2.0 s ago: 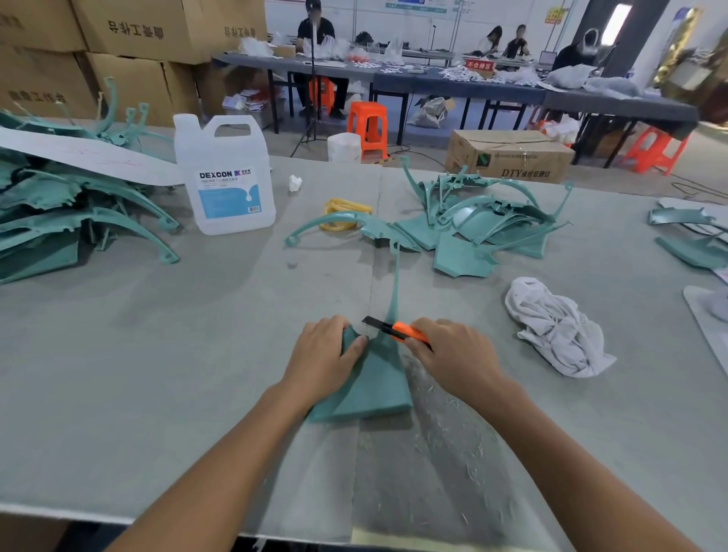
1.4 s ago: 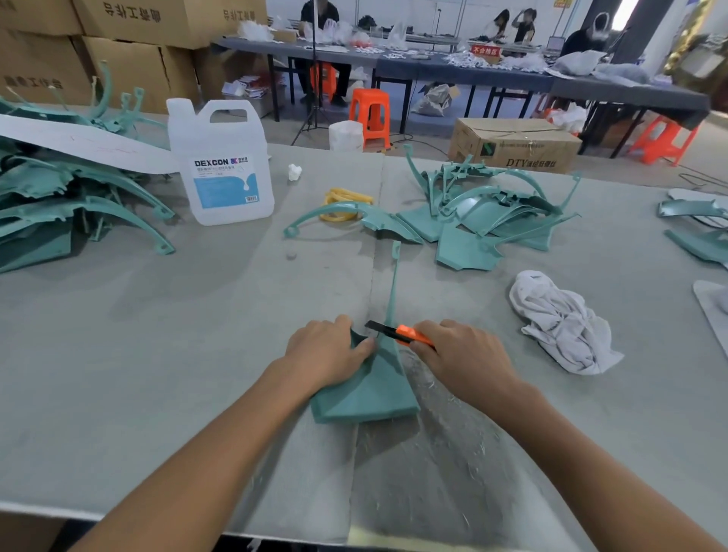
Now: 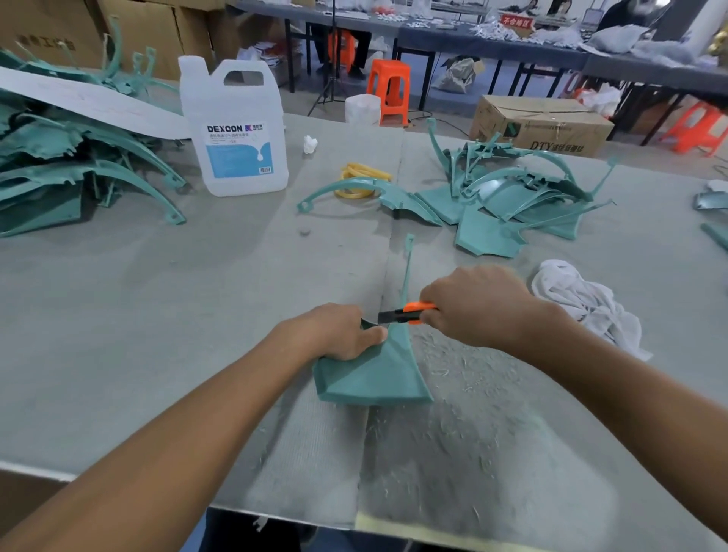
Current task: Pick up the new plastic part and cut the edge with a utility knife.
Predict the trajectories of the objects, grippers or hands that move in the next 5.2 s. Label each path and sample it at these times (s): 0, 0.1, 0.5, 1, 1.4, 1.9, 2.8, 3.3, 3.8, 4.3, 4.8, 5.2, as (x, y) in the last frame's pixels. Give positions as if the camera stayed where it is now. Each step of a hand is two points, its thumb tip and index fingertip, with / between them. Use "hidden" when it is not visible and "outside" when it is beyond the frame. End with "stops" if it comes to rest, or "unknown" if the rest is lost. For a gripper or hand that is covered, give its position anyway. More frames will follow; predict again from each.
teal plastic part with curved arm: (378, 370) (377, 370) (378, 365) (337, 390) (264, 319) (249, 319) (264, 305) (265, 306) (267, 301) (263, 304) stops
orange and black utility knife: (421, 311) (423, 310) (424, 251) (457, 268) (474, 302) (443, 316) (429, 320) (438, 316) (423, 327) (446, 325) (449, 345) (448, 342)
left hand: (386, 329)/(352, 334) (386, 329)/(353, 336) (385, 328)/(354, 331) (364, 348)/(345, 321) (350, 293)/(355, 269) (368, 327)/(363, 324) (354, 321)/(359, 322) stops
right hand: (420, 302)/(440, 307) (421, 302)/(441, 308) (426, 251)/(436, 246) (434, 283)/(450, 292) (440, 292)/(445, 301) (416, 288)/(420, 309) (428, 315)/(433, 318) (436, 314)/(442, 319) (430, 326)/(418, 306) (450, 321)/(438, 305) (438, 340)/(433, 317) (438, 339)/(434, 316)

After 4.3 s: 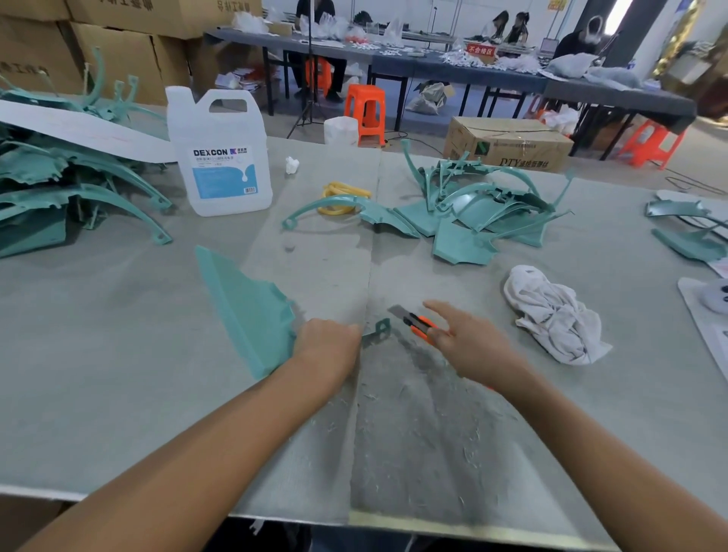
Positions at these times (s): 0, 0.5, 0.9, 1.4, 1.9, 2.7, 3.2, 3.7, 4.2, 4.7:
teal plastic part with curved arm: (253, 316) (250, 318) (247, 317) (247, 317) (243, 317) (232, 325) (355, 318) (356, 317) (355, 317) (353, 311)
orange and black utility knife: (427, 329) (431, 348) (430, 345) (430, 341) (428, 329) (441, 302) (439, 330) (398, 362) (395, 361) (399, 354)
left hand: (340, 332)/(344, 331) (341, 332)/(345, 332) (345, 330)/(347, 330) (341, 331)/(345, 329) (340, 332)/(347, 330) (373, 354)/(352, 343) (367, 400)/(375, 370) (356, 377)/(331, 315) (357, 379)/(335, 318) (366, 363)/(336, 330)
right hand: (430, 324)/(418, 310) (420, 343)/(414, 322) (420, 343)/(415, 322) (421, 339)/(414, 319) (425, 329)/(413, 310) (422, 307)/(433, 317) (437, 345)/(432, 328) (399, 370)/(390, 335) (400, 370)/(391, 336) (413, 368)/(395, 329)

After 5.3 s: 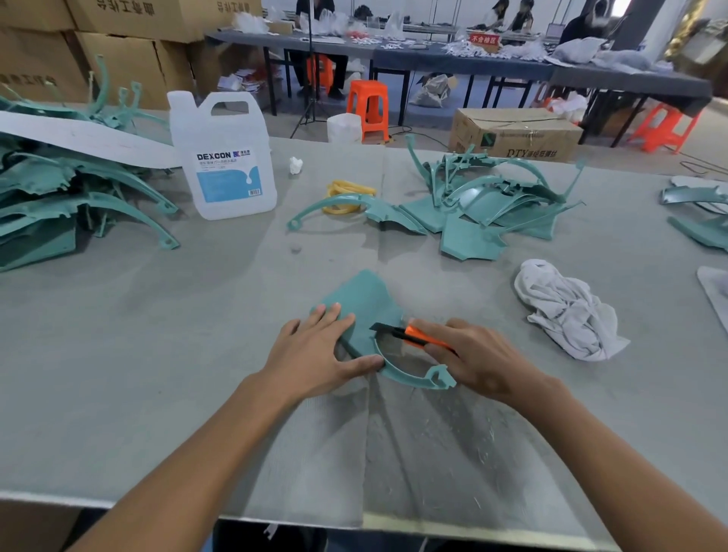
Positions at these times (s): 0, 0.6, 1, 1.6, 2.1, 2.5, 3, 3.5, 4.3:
teal plastic part with curved arm: (366, 314) (372, 327) (373, 327) (372, 327) (371, 326) (372, 326) (365, 333) stops
orange and black utility knife: (419, 337) (428, 345) (437, 339) (434, 337) (433, 342) (436, 319) (429, 334) (441, 347) (437, 354)
left hand: (382, 358)/(350, 309) (388, 363)/(358, 341) (388, 362)/(361, 338) (389, 362)/(361, 339) (387, 362)/(360, 339) (378, 351)/(358, 343) (390, 355)/(349, 341) (375, 355)/(352, 308) (376, 357)/(353, 309)
right hand: (429, 339)/(409, 313) (434, 353)/(417, 329) (442, 347)/(428, 323) (435, 345)/(422, 331) (444, 348)/(429, 324) (432, 324)/(426, 305) (433, 344)/(422, 319) (454, 349)/(436, 328) (441, 359)/(437, 346)

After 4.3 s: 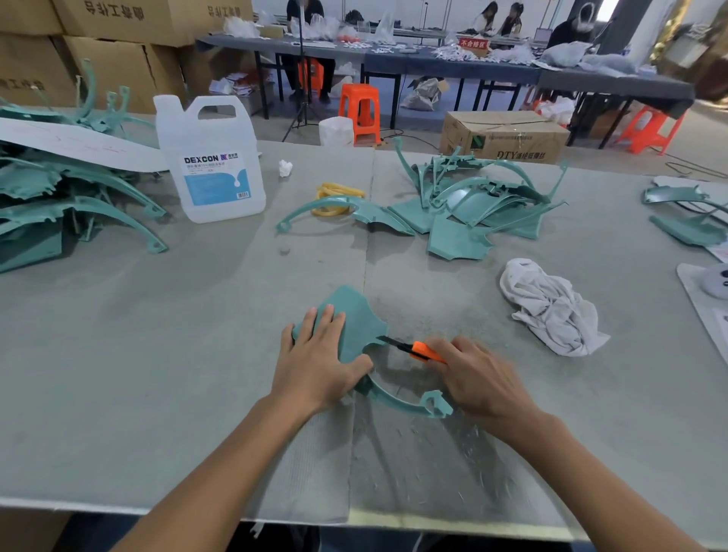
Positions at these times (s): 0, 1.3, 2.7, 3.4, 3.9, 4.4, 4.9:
teal plastic part with curved arm: (353, 330) (356, 334) (335, 326) (318, 327) (327, 336) (337, 341) (327, 338)
orange and black utility knife: (423, 352) (426, 334) (403, 337) (380, 333) (382, 330) (387, 275) (375, 336)
left hand: (363, 355)/(340, 309) (364, 359)/(345, 313) (350, 359)/(315, 287) (350, 350)/(300, 278) (343, 372)/(316, 291) (349, 384)/(332, 305) (344, 375)/(322, 302)
right hand: (427, 357)/(424, 344) (430, 338)/(422, 331) (409, 344)/(402, 325) (383, 341)/(368, 335) (393, 332)/(370, 321) (387, 281)/(380, 275) (380, 343)/(365, 335)

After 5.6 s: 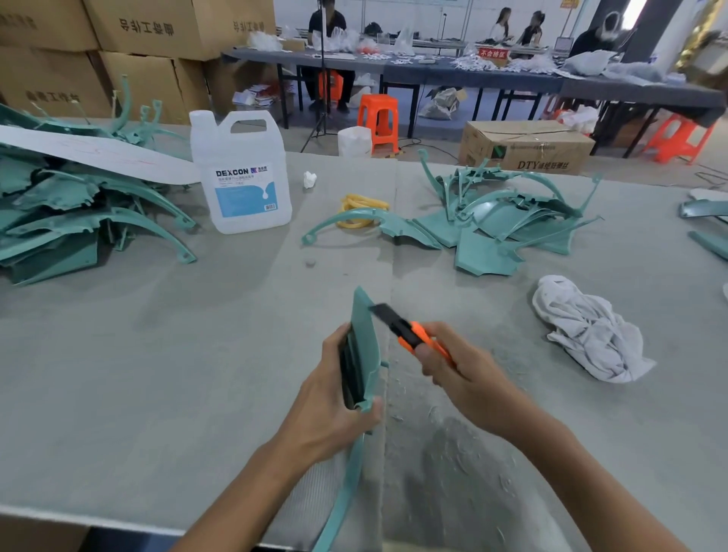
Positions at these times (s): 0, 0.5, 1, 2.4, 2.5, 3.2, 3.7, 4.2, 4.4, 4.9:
teal plastic part with curved arm: (363, 359) (358, 358) (353, 358) (382, 328) (381, 327) (383, 325) (384, 326) (399, 319) (395, 308) (397, 260)
orange and black utility knife: (419, 339) (420, 362) (397, 313) (442, 319) (439, 316) (465, 307) (467, 304) (499, 365) (516, 398) (556, 461)
left hand: (381, 400)/(357, 320) (382, 394)/(352, 316) (376, 397)/(356, 322) (381, 318)/(382, 318) (380, 316)/(384, 293) (377, 317)/(387, 297) (378, 318)/(388, 300) (402, 322)/(386, 316) (387, 299)/(373, 311) (354, 245)/(353, 214)
right hand: (420, 350)/(406, 343) (423, 370)/(412, 370) (395, 319)/(390, 320) (442, 322)/(443, 335) (440, 323)/(439, 329) (462, 304)/(474, 322) (461, 300)/(472, 319) (487, 346)/(483, 356) (507, 372)/(498, 376) (544, 412)/(537, 419)

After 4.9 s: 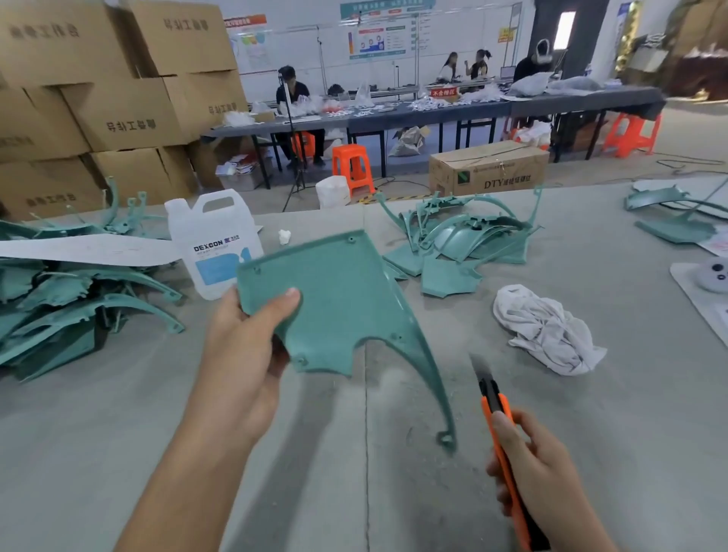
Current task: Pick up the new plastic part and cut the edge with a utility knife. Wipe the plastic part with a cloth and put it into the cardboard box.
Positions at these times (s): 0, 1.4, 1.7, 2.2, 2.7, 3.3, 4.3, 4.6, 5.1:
teal plastic part with curved arm: (332, 302) (390, 333) (386, 330) (388, 342) (385, 343) (338, 347) (311, 359) (315, 359) (339, 305)
orange and black utility knife: (508, 455) (390, 273) (411, 263) (364, 315) (372, 303) (456, 316) (485, 406) stops
crumpled white cloth: (547, 330) (547, 330) (547, 330) (547, 330) (547, 330) (547, 330) (480, 306) (285, 330) (275, 302)
left hand: (293, 297)/(289, 271) (378, 365)/(377, 322) (376, 364)/(376, 326) (376, 358)/(372, 319) (377, 366)/(375, 327) (328, 381)/(327, 346) (252, 351)/(294, 339) (262, 339)/(309, 315) (283, 316)/(299, 322)
right hand: (494, 412)/(485, 419) (394, 269)/(380, 259) (414, 262)/(392, 246) (373, 305)/(345, 291) (382, 304)/(361, 289) (446, 313)/(434, 307) (477, 300)/(484, 295) (291, 290)/(293, 301) (286, 330)/(285, 334)

